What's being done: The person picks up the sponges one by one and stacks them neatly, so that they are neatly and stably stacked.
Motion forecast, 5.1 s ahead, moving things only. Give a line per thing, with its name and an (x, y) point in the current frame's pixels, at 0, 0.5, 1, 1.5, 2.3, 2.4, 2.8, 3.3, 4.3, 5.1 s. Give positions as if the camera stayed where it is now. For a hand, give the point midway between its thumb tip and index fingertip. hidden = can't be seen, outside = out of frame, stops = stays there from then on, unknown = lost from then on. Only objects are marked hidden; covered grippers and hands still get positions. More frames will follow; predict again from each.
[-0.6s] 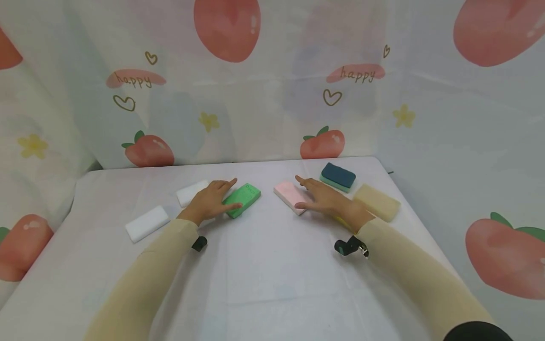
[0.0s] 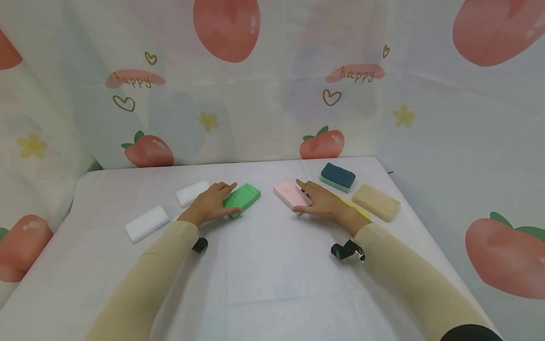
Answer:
green sponge: (242, 200) (242, 200) (242, 200) (242, 199) (242, 199) (242, 200) (246, 200) (249, 202) (260, 207) (267, 209)
left hand: (249, 197) (250, 198) (249, 198) (249, 200) (250, 200) (251, 200) (253, 198) (256, 201) (267, 206) (274, 208)

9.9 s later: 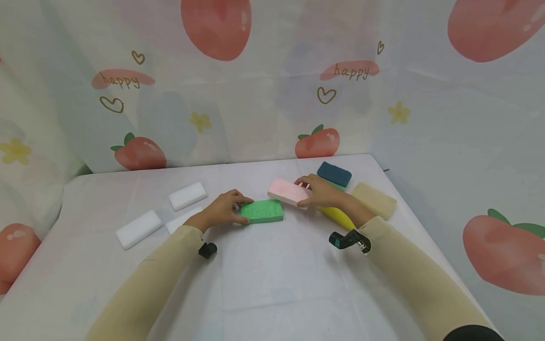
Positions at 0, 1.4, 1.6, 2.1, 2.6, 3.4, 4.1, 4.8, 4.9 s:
pink sponge: (289, 193) (281, 196) (278, 197) (273, 199) (270, 202) (265, 204) stops
right hand: (306, 195) (298, 198) (295, 198) (291, 198) (287, 201) (282, 204) stops

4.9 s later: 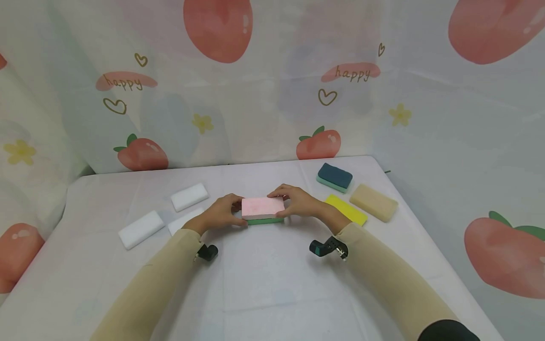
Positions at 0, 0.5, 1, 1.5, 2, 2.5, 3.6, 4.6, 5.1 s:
right hand: (280, 207) (280, 207) (280, 206) (283, 206) (291, 205) (316, 202) (357, 214) stops

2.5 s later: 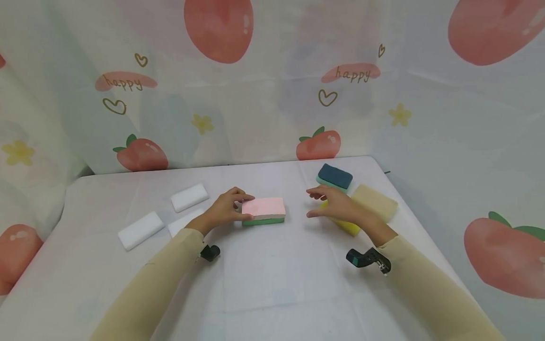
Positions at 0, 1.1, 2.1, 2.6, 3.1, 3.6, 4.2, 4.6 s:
yellow sponge: (344, 223) (344, 223) (342, 214) (342, 213) (341, 214) (340, 213) (339, 208) (335, 204)
right hand: (316, 203) (358, 215) (355, 217) (355, 216) (355, 216) (354, 215) (352, 211) (349, 207)

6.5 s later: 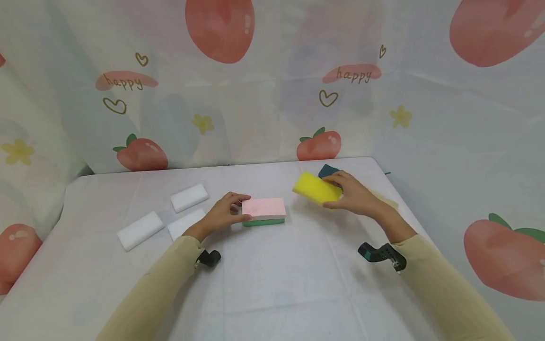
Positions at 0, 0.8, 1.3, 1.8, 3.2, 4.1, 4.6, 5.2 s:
yellow sponge: (318, 189) (305, 188) (296, 188) (291, 187) (275, 192) (268, 196) (265, 199) (263, 202)
right hand: (332, 193) (320, 192) (313, 191) (306, 190) (291, 193) (284, 197) (282, 200) (279, 202)

